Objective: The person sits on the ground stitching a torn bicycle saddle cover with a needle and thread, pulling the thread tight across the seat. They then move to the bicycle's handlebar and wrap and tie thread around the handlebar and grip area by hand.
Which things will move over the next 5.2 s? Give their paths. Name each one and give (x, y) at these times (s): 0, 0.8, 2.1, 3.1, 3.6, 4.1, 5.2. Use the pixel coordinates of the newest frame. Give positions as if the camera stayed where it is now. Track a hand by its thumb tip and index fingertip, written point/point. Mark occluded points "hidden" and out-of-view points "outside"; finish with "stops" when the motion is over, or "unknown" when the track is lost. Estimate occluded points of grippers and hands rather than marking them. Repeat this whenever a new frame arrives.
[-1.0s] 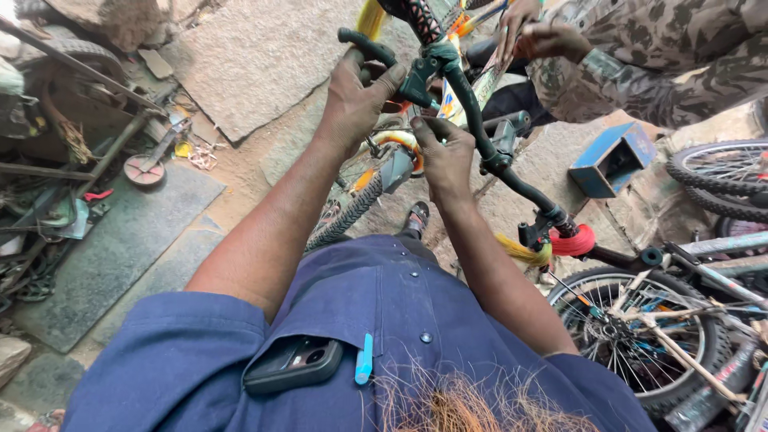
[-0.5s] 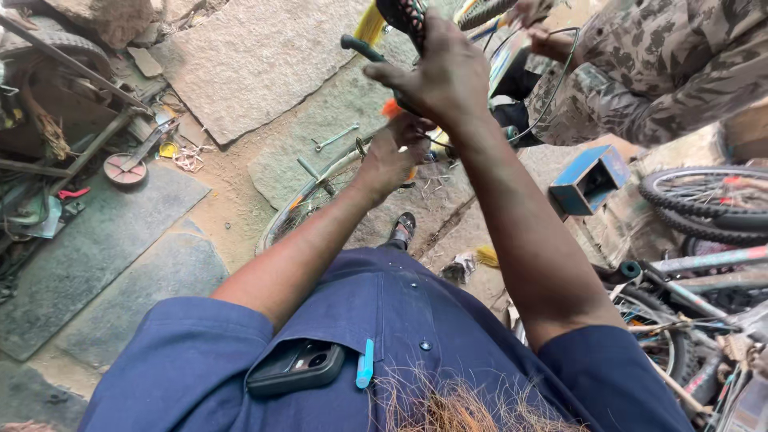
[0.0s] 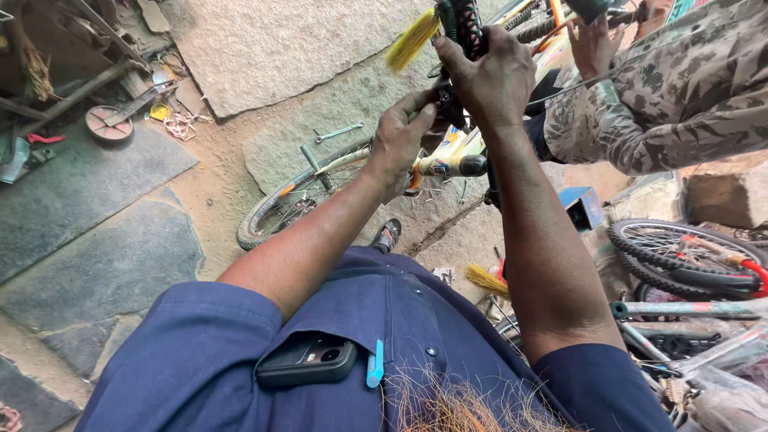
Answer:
left hand: (433, 107)/(441, 98) (443, 124)/(449, 104) (445, 114)/(456, 112) (464, 126)/(466, 122) (465, 120)/(470, 123) (469, 127)/(476, 131) (466, 141)/(471, 131)
right hand: (436, 44)/(478, 50) (442, 48)/(475, 55) (447, 47)/(480, 57) (447, 49)/(482, 58) (446, 46)/(484, 54) (450, 69)/(482, 58) (451, 79)/(474, 70)

